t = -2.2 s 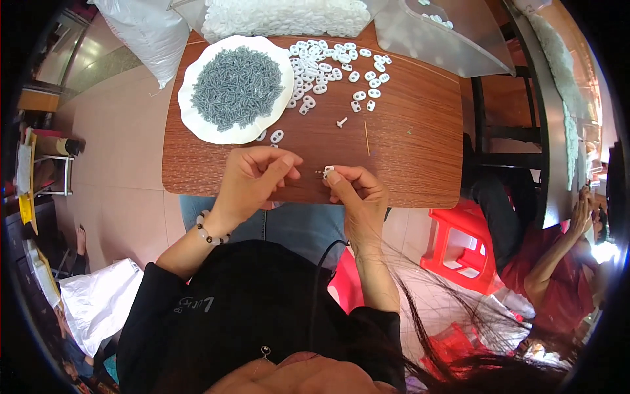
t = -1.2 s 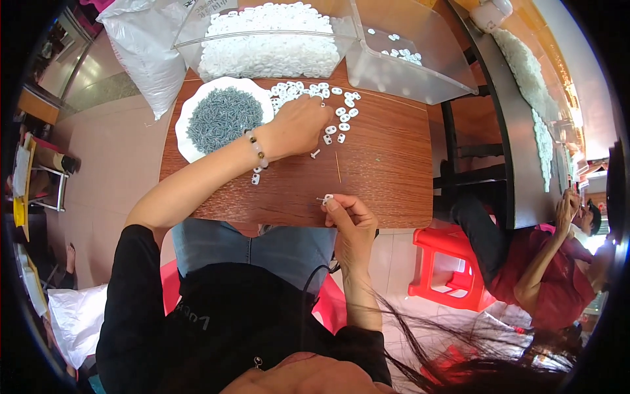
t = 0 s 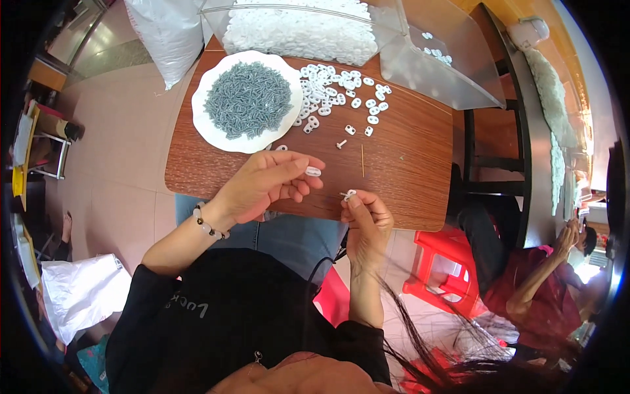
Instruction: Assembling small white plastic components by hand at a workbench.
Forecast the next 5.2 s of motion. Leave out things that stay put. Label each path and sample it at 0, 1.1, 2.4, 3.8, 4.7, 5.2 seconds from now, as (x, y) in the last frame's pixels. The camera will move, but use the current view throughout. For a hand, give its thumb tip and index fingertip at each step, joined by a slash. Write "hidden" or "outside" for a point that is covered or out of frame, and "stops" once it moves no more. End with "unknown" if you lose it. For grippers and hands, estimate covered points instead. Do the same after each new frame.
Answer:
white two-hole plastic insert: (349, 195) (329, 203) (325, 203) (318, 208) (318, 215) (317, 216)
white oval plastic shell: (313, 171) (309, 194) (308, 195) (312, 204) (314, 210) (314, 210)
small grey spring: (343, 194) (320, 201) (316, 201) hidden hidden hidden
left hand: (303, 162)/(320, 165) (303, 190)/(311, 191) (304, 194)/(309, 189) (306, 207)/(312, 203) stops
right hand: (354, 198)/(353, 192) (333, 210)/(335, 204) (327, 209)/(330, 206) (318, 215)/(322, 208) (317, 223)/(327, 211) (318, 223)/(324, 207)

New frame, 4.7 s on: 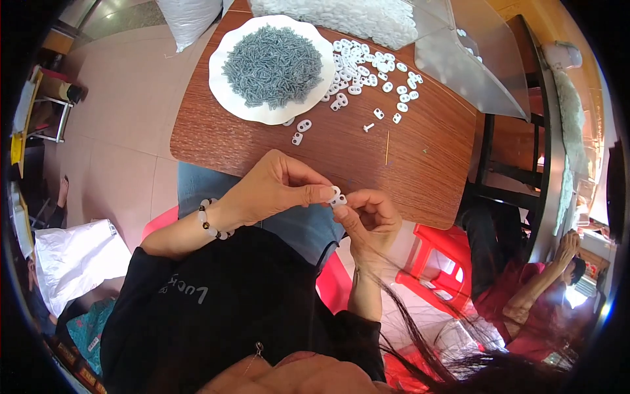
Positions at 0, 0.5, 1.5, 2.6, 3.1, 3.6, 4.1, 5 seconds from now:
white two-hole plastic insert: (340, 201) (340, 203) (338, 211) (338, 202) (358, 150) (372, 108) stops
white oval plastic shell: (334, 194) (334, 195) (332, 203) (330, 192) (338, 148) (333, 109) (331, 139) (343, 156)
wooden toothpick: (387, 149) (387, 149) (387, 149) (387, 149) (385, 146) (383, 143) (381, 141) (365, 156)
left hand: (329, 195)/(331, 194) (326, 194)/(330, 191) (327, 206)/(329, 204) (326, 195)/(330, 191) (326, 151)/(337, 144) (329, 115)/(327, 111) (323, 131)/(335, 143) (335, 151)/(346, 161)
right hand: (336, 210)/(349, 197) (339, 209)/(347, 193) (327, 219)/(341, 192) (331, 207)/(343, 184) (374, 139)/(377, 130) (378, 127)/(382, 113) (386, 148)/(393, 150) (381, 156)/(379, 148)

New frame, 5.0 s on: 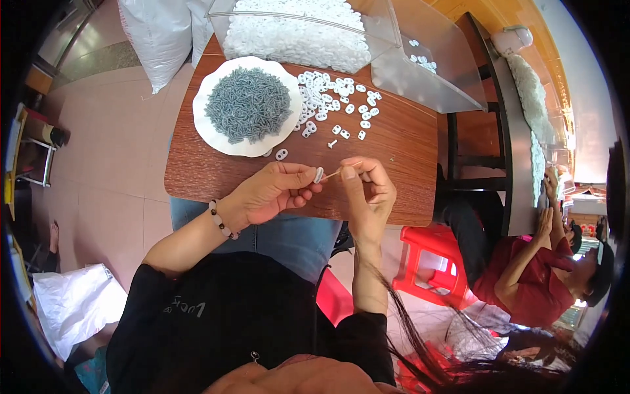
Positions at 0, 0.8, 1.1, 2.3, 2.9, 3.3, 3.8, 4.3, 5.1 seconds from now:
wooden toothpick: (337, 172) (335, 173) (327, 172) (323, 172) (322, 173) (321, 173) (319, 178) (318, 183) (344, 162)
right hand: (350, 169)/(347, 163) (340, 171)/(342, 169) (335, 171)/(336, 170) (334, 170)/(333, 169) (329, 173)/(328, 172) (333, 171)/(333, 170) (328, 176)/(327, 175) (325, 187)/(324, 186) (351, 167)/(358, 156)

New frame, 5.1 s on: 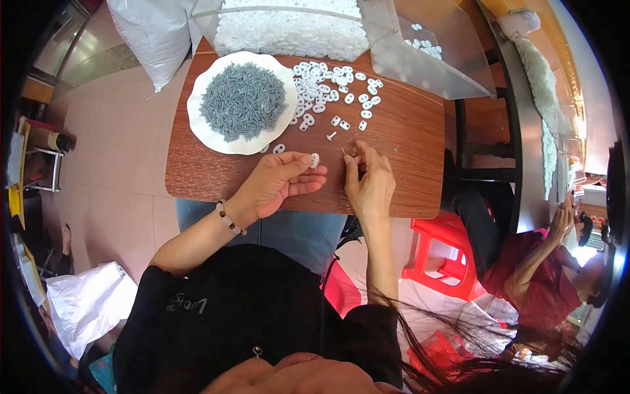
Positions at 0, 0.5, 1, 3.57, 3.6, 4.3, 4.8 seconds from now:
white two-hole plastic insert: (345, 125) (345, 125) (345, 125) (337, 162) (337, 162) (333, 163) (329, 164)
left hand: (308, 158)/(318, 163) (314, 156)/(321, 162) (310, 158)/(318, 162) (324, 160)/(322, 167) stops
right hand: (352, 159)/(359, 148) (330, 172)/(334, 165) (334, 172)/(335, 169) (341, 167)/(340, 162) (340, 167)/(340, 163) (338, 167)/(338, 163) (334, 169)/(334, 165)

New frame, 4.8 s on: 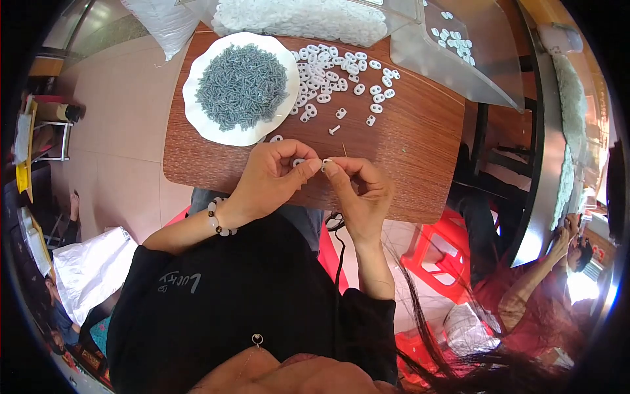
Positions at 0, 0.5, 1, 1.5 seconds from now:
left hand: (318, 165)/(316, 166) (317, 162)/(316, 166) (302, 147)/(316, 151) (312, 155)/(316, 159)

